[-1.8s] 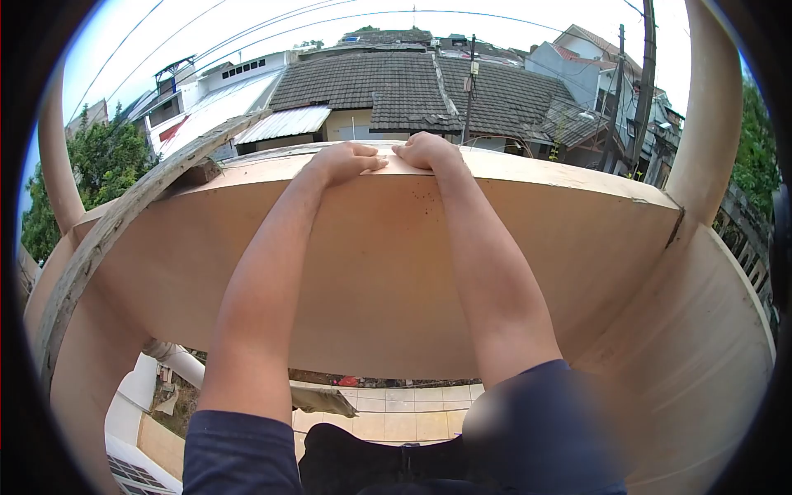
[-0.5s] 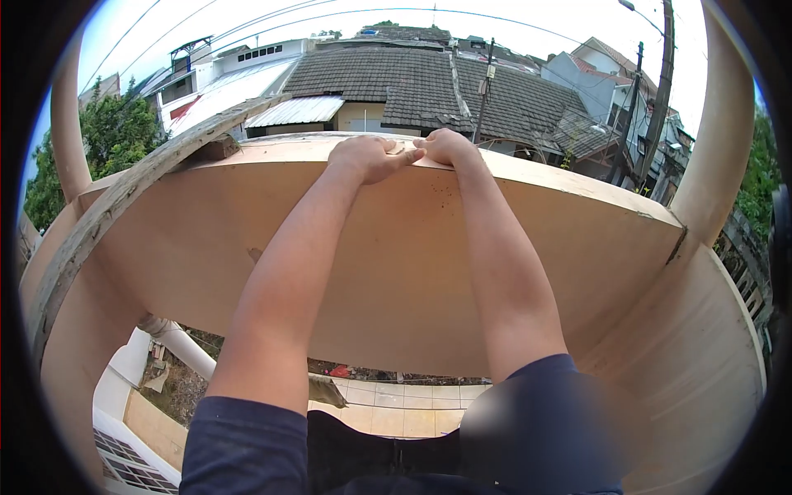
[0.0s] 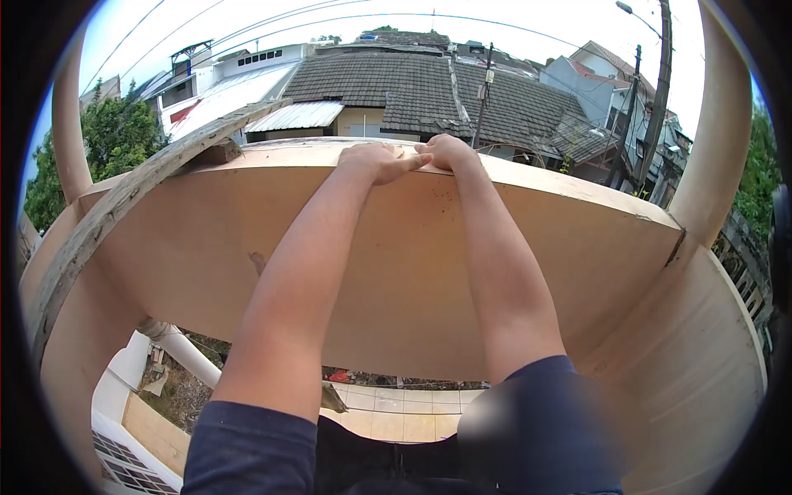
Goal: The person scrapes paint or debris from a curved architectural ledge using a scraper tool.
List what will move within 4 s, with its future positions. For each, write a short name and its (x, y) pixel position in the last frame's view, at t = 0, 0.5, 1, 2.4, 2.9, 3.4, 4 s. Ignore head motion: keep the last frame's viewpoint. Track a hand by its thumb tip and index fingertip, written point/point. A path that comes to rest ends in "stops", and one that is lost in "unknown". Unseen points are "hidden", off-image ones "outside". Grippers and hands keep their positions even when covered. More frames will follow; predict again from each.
left hand: (429, 159)/(388, 151) (403, 139)/(406, 145) (389, 153)/(387, 151) (366, 134)/(364, 141) stops
right hand: (416, 147)/(426, 153) (396, 139)/(410, 153) (398, 159)/(400, 153) (359, 178)/(411, 165) (372, 178)/(413, 168) (395, 162)/(424, 156) (376, 158)/(416, 166)

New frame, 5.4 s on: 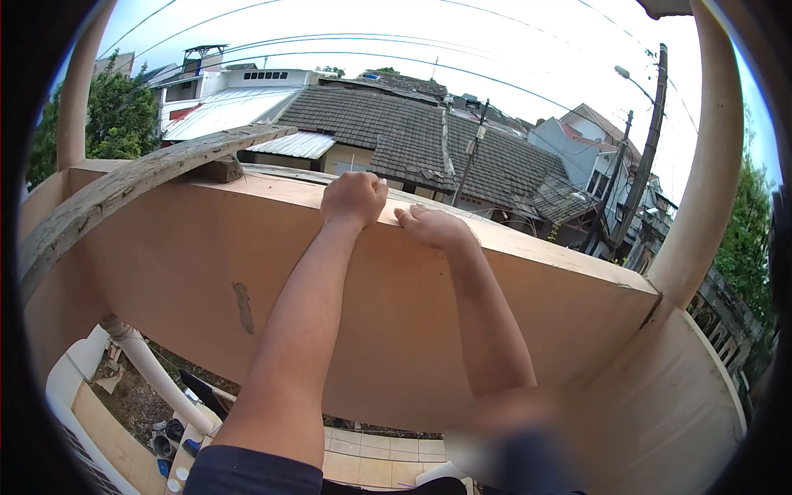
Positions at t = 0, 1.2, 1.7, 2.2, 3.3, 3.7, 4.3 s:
left hand: (383, 183)/(373, 195) (374, 190)/(360, 191) (376, 194)/(360, 196) (379, 192)/(363, 195) (412, 189)/(377, 149) stops
right hand: (395, 208)/(412, 204) (399, 203)/(401, 205) (402, 214)/(407, 214) (408, 211)/(415, 206) (394, 214)/(391, 209) (395, 213)/(399, 209) (391, 217)/(392, 212)

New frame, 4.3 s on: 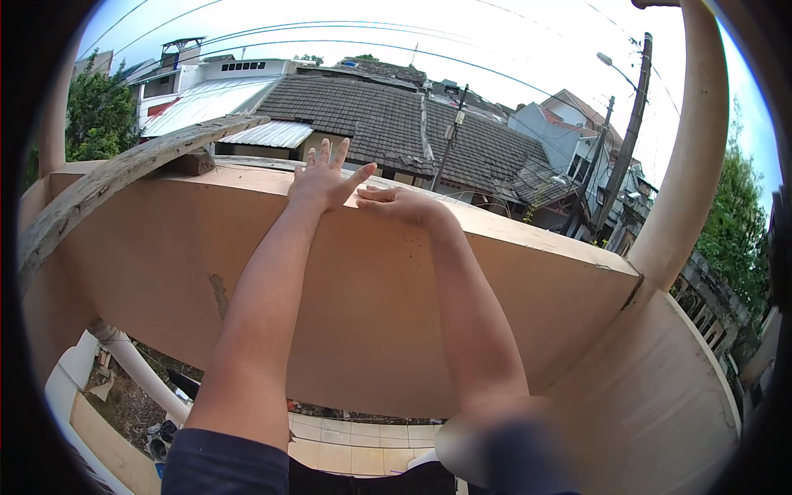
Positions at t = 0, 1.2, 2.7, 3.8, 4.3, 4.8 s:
left hand: (377, 172)/(342, 139) (370, 165)/(338, 148) (375, 159)/(337, 154) (371, 157)/(339, 184) (372, 160)/(337, 193) (370, 169)/(338, 180)
right hand: (358, 201)/(361, 196) (362, 202)/(363, 197) (347, 191)/(345, 201) (376, 181)/(384, 189) (368, 185)/(375, 190) (362, 187)/(365, 192)

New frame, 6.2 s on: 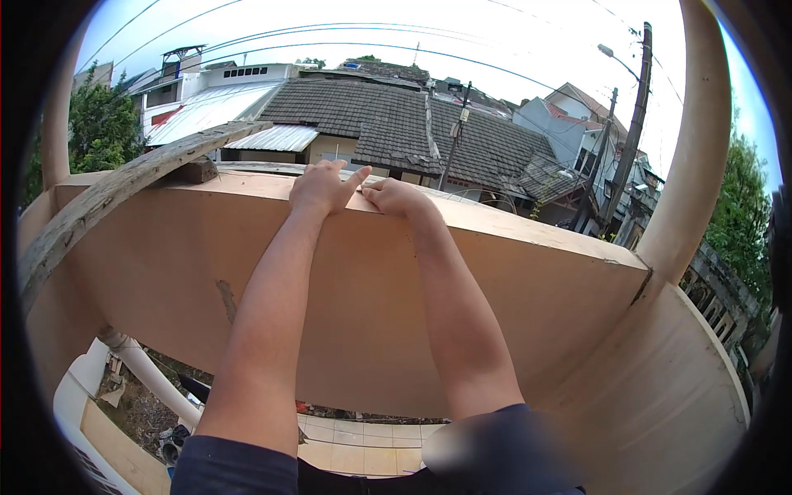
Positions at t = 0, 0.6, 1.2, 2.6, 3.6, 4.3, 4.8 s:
left hand: (369, 171)/(339, 163) (367, 169)/(337, 161) (368, 167)/(338, 165) (369, 167)/(342, 176) (368, 171)/(343, 188) stops
right hand: (365, 191)/(362, 192) (364, 197)/(359, 192) (373, 189)/(381, 193) (369, 192)/(368, 192) (378, 190)/(383, 193) (365, 190)/(364, 195) (370, 190)/(370, 192)

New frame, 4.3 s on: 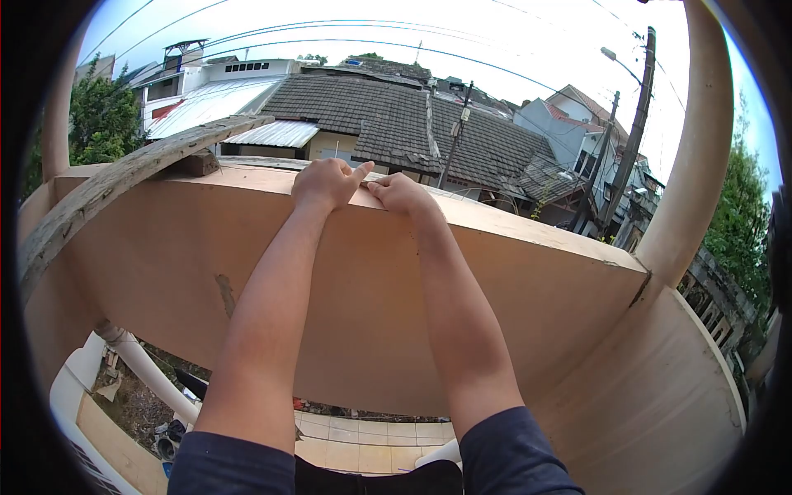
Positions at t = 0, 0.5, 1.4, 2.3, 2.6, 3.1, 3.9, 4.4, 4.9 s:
right hand: (368, 186)/(367, 191) (374, 186)/(373, 189) (378, 185)/(382, 188) (384, 190)/(386, 187) (365, 189)/(362, 190) (373, 189)/(373, 191) stops

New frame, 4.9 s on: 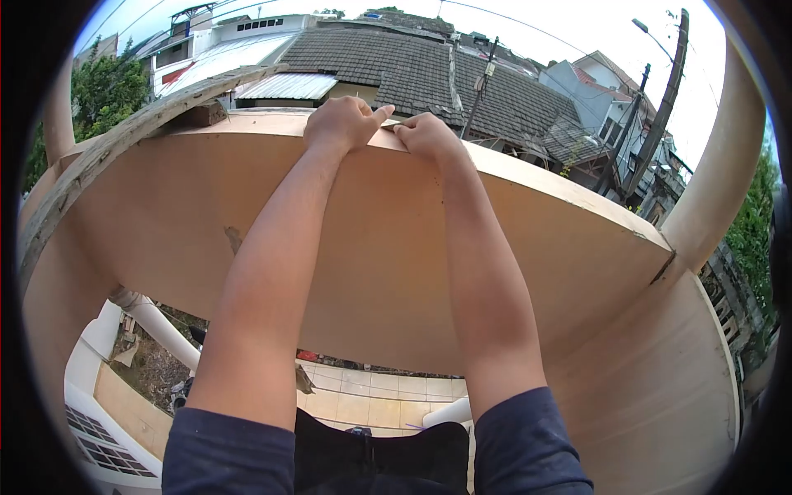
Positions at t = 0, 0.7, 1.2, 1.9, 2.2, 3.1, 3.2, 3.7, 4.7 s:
right hand: (393, 132)/(389, 136) (393, 128)/(394, 131) (392, 128)/(393, 128) (403, 127)/(407, 131) (400, 125)/(404, 127) (397, 128)/(398, 130) (396, 129)/(400, 130) (390, 130)/(392, 132) (389, 130)/(388, 134)

